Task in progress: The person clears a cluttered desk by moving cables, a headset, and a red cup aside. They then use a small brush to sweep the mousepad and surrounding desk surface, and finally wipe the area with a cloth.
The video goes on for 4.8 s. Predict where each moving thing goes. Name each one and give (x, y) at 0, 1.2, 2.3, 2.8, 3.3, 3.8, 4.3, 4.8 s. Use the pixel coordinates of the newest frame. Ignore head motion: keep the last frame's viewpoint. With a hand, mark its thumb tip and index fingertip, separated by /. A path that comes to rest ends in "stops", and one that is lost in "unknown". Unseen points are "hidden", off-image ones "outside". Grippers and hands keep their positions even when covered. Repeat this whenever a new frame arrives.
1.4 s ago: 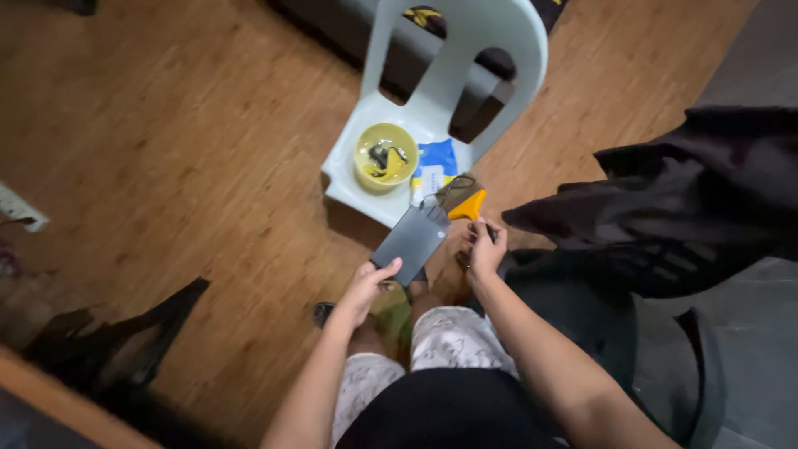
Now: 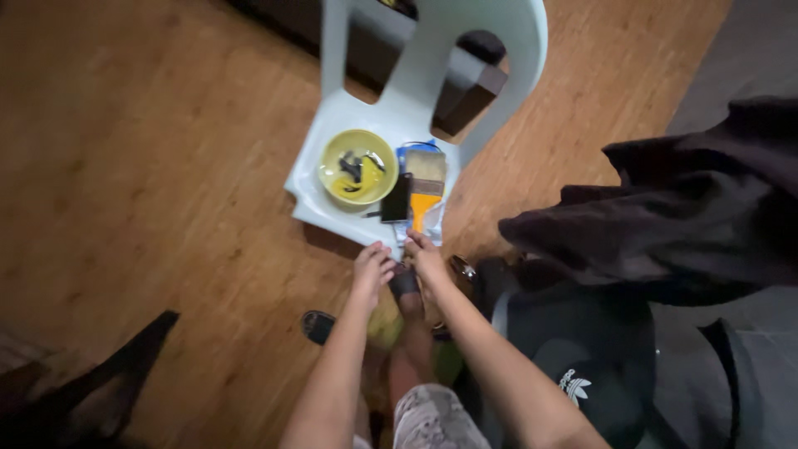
left hand: (386, 252)/(381, 243) outside outside outside outside outside outside unknown
right hand: (407, 243)/(407, 233) outside outside outside outside outside outside unknown

